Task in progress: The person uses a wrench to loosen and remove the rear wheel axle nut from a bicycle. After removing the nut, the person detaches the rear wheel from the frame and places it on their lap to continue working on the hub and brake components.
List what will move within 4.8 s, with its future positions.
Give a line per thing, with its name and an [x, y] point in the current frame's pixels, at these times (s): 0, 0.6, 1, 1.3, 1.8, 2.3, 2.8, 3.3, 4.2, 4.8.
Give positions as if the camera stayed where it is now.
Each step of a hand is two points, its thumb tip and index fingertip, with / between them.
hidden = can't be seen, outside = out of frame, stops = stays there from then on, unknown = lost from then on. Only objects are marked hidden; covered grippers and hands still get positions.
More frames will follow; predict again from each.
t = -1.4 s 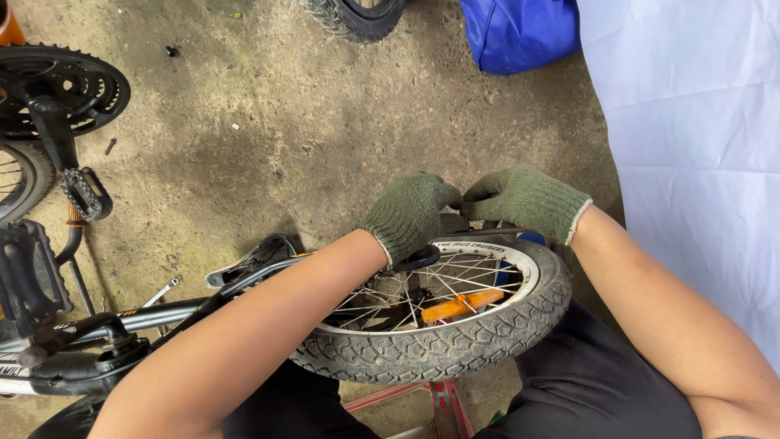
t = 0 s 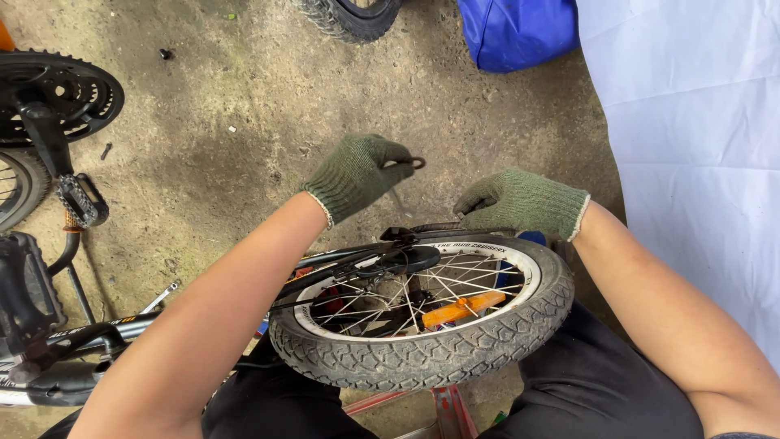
small dark metal ring washer: [417, 162] [412, 206] [410, 229] hidden hidden hidden hidden hidden hidden hidden
flat rusty metal bar: [461, 229] [452, 227] [452, 228] [453, 228] [457, 233] [459, 232] [463, 233] [464, 233] [462, 238] [422, 232]
left hand: [410, 171]/[411, 173] [406, 220]/[407, 216] [402, 229]/[400, 226] [398, 228]/[397, 226] [400, 237]/[407, 237] [404, 242]/[411, 236] [410, 234]/[414, 227] [412, 242]/[417, 238] [413, 241]/[414, 236] [388, 209]/[383, 205]
right hand: [452, 224]/[457, 210] [474, 231]/[466, 222] [476, 232]/[469, 223] [474, 234]/[466, 225] [467, 219]/[462, 218] [432, 220]/[435, 220] [424, 231]/[413, 221] [423, 227]/[415, 223] [431, 235]/[419, 222] [415, 216]/[408, 212]

